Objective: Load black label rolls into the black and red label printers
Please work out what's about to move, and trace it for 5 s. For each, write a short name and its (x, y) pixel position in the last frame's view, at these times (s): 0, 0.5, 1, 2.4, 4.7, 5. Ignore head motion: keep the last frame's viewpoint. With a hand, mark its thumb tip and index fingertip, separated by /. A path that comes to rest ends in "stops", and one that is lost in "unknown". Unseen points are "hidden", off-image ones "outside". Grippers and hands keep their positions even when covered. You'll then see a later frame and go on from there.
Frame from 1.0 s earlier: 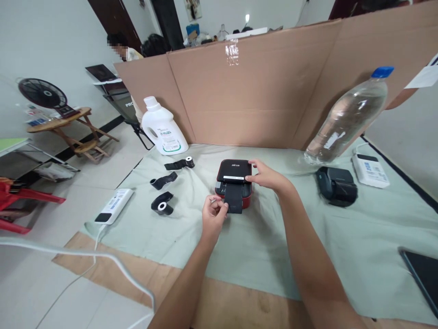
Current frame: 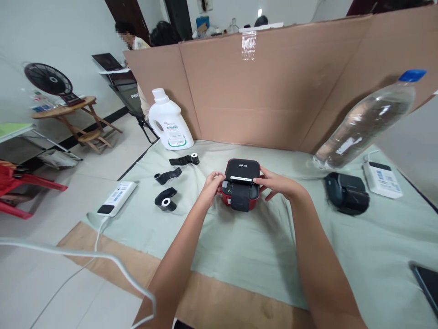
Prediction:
red label printer: (241, 184) (241, 183) (241, 184) (241, 184) (175, 155) (176, 155)
black label roll: (190, 159) (190, 159) (190, 159) (195, 190) stops
left hand: (227, 177)/(222, 178) (228, 178)/(222, 177) (213, 169)/(209, 169) (196, 192)/(196, 184) (164, 155)/(167, 150) (163, 153)/(166, 152)
right hand: (252, 181)/(250, 168) (251, 183)/(249, 169) (262, 161)/(260, 166) (263, 170)/(261, 172) (178, 168)/(182, 159) unknown

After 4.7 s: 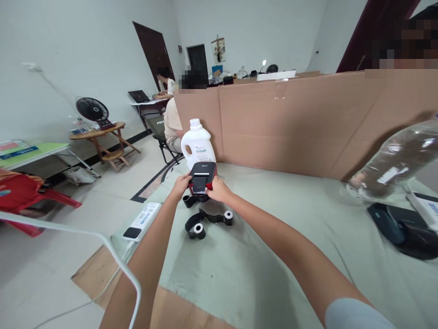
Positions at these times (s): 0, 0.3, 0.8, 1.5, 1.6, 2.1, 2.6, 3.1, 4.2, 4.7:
black label printer: (404, 230) (404, 230) (404, 230) (392, 222) (374, 220) (281, 211) (284, 217) stops
black label roll: (192, 199) (192, 199) (194, 200) (187, 210) stops
left hand: (193, 177)/(195, 173) (193, 176)/(194, 175) (191, 198)/(187, 189) (186, 217)/(181, 203) (187, 217)/(181, 203) (184, 218)/(179, 204) (181, 218)/(178, 204) (165, 215)/(164, 203) (265, 221)/(269, 209) (264, 221)/(269, 209)

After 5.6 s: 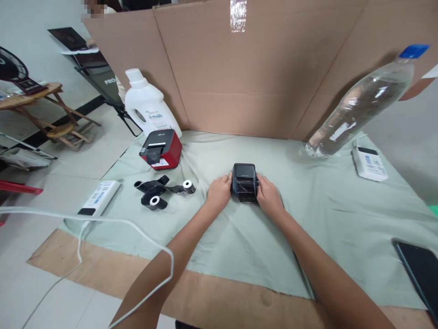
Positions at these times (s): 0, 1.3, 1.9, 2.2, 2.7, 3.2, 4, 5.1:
black label roll: (185, 187) (185, 187) (185, 187) (185, 187) (185, 187) (185, 187) (185, 187) (252, 179)
black label roll: hidden hidden (244, 177) (245, 175) (246, 169) (178, 215) (171, 221) (171, 221)
left hand: (226, 185)/(233, 175) (228, 181)/(235, 168) (235, 166)/(238, 161) (241, 174)/(245, 170) (241, 170)/(242, 169) (176, 218)/(175, 213) (183, 192)/(184, 179) (251, 196)/(241, 185)

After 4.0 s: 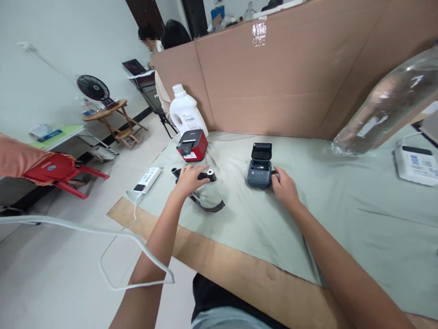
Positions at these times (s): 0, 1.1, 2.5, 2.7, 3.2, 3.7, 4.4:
black label printer: (260, 169) (261, 172) (260, 169) (260, 171) (260, 175) (258, 173) (360, 175)
black label roll: (208, 175) (266, 170) (260, 173) (259, 176) (258, 182) hidden hidden
left hand: (207, 178)/(208, 168) (263, 183)/(255, 175) (257, 181)/(255, 174) (256, 183)/(255, 175) (256, 183)/(256, 177) (256, 185)/(256, 182) (268, 205)/(271, 191)
right hand: (274, 175)/(272, 167) (271, 168)/(266, 164) (264, 151)/(264, 143) (265, 155)/(262, 153) (261, 166)/(263, 160) (252, 169)/(263, 160) (344, 173)/(370, 162)

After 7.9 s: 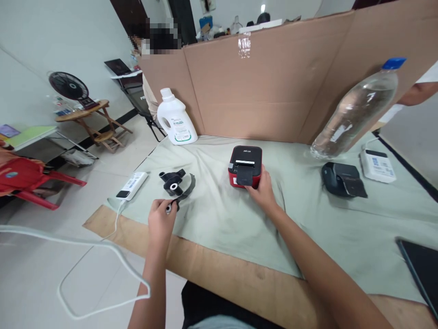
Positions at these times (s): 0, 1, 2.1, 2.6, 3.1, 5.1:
red label printer: (246, 166) (247, 162) (248, 160) (254, 162) (253, 160) (245, 162)
black label roll: (244, 175) (244, 175) (246, 157) (249, 159) hidden (148, 199)
left hand: (174, 201)/(175, 202) (235, 167)/(224, 168) (239, 157)/(238, 155) (249, 155)/(242, 149) (240, 159)/(238, 162) (153, 204)/(148, 207)

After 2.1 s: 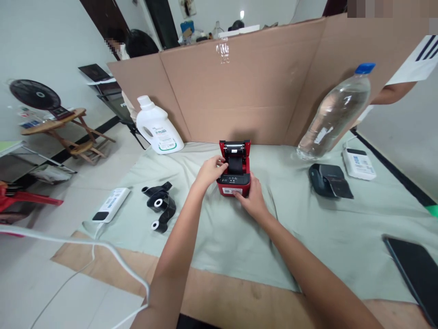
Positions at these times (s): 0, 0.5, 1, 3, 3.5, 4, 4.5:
red label printer: (235, 171) (244, 174) (243, 172) (230, 175) (231, 175) (228, 180) (228, 180)
black label roll: (234, 165) (237, 166) hidden (130, 220) (134, 221) stops
black label roll: (160, 224) (160, 224) (160, 224) (160, 224) (160, 224) (176, 205) (216, 194)
left hand: (227, 165)/(226, 163) (237, 162)/(229, 157) (227, 168)/(226, 171) (136, 225)/(131, 228) (153, 227)/(145, 223) (189, 211)/(182, 205) (225, 201)/(219, 196)
right hand: (233, 190)/(247, 170) (233, 191)/(248, 170) (233, 191)/(248, 170) (234, 191)/(245, 171) (234, 191)/(246, 171) (231, 193)/(232, 182) (226, 192)/(224, 175)

